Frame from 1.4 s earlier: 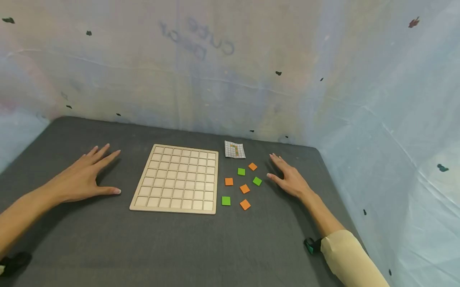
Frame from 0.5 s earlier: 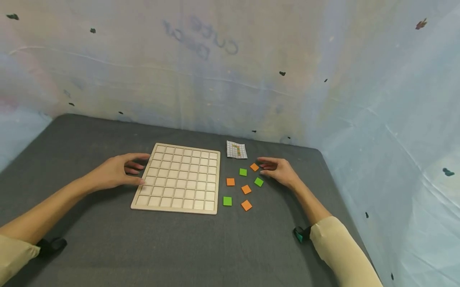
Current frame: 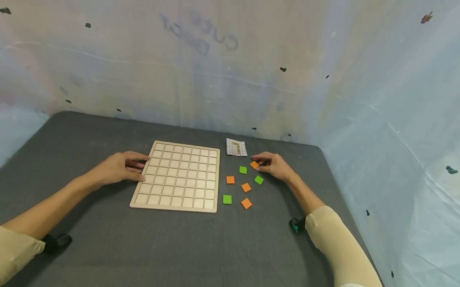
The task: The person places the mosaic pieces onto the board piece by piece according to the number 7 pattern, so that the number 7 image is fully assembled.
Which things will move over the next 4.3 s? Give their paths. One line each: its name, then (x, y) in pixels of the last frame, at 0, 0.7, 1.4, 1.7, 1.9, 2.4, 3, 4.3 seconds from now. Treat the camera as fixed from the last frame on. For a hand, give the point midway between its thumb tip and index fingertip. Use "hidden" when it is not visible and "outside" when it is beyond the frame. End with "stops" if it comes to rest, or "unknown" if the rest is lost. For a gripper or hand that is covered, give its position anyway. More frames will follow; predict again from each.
orange square tile: (254, 165) (253, 163) (234, 157) (221, 154) (214, 153) (200, 151) (183, 151) (176, 155)
right hand: (252, 164) (251, 164) (232, 158) (218, 156) (212, 154) (197, 151) (179, 152) (180, 151)

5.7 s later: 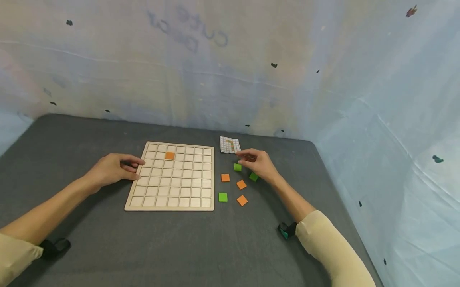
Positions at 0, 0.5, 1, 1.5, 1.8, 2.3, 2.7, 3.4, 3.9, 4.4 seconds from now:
green square tile: (237, 167) (237, 167) (238, 167) (235, 164) (226, 160) (209, 156) (195, 155) (182, 154) stops
right hand: (236, 159) (236, 167) (235, 167) (232, 165) (223, 161) (207, 156) (192, 155) (178, 155) stops

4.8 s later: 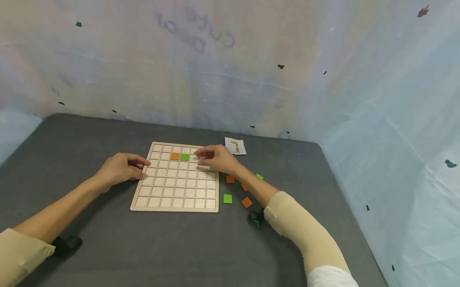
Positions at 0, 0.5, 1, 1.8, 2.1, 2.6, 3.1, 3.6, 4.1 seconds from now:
orange square tile: (230, 179) (230, 179) (230, 179) (229, 177) (228, 172) (219, 163) (206, 158) (197, 156) (193, 158)
right hand: (194, 159) (215, 163) (225, 173) (225, 179) (225, 173) (215, 164) (203, 159) (193, 156) (190, 159)

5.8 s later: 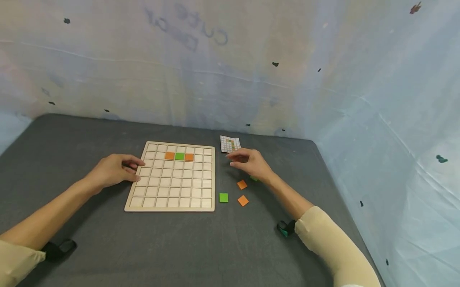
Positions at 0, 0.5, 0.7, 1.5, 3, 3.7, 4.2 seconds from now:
green square tile: (254, 178) (254, 178) (254, 177) (254, 177) (223, 161) (204, 160) (192, 162)
right hand: (227, 161) (243, 169) (248, 173) (251, 177) (219, 163) (201, 161) (189, 163)

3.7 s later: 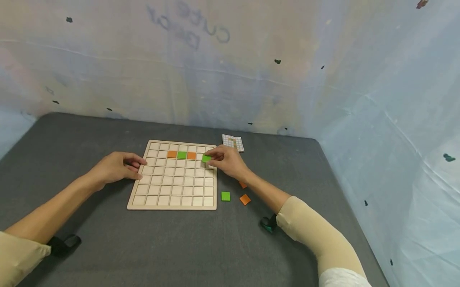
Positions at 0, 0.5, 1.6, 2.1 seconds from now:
green square tile: (206, 159) (194, 161) (190, 163) (190, 164)
right hand: (203, 160) (191, 162) (186, 164) (194, 162)

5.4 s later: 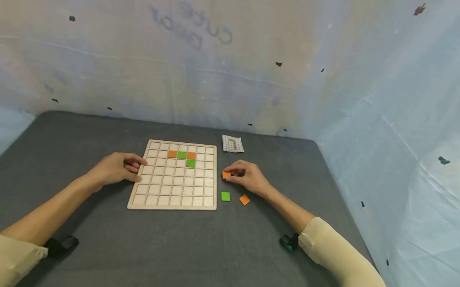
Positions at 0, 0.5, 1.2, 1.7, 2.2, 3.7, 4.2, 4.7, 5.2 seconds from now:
orange square tile: (226, 175) (212, 172) (193, 170) (191, 171) stops
green square tile: (226, 196) (226, 196) (226, 196) (226, 196) (226, 196) (226, 196) (226, 196) (225, 195) (220, 187)
right hand: (222, 175) (208, 172) (189, 171) (185, 173) (185, 173) (227, 191) (223, 198) (223, 196) (217, 187)

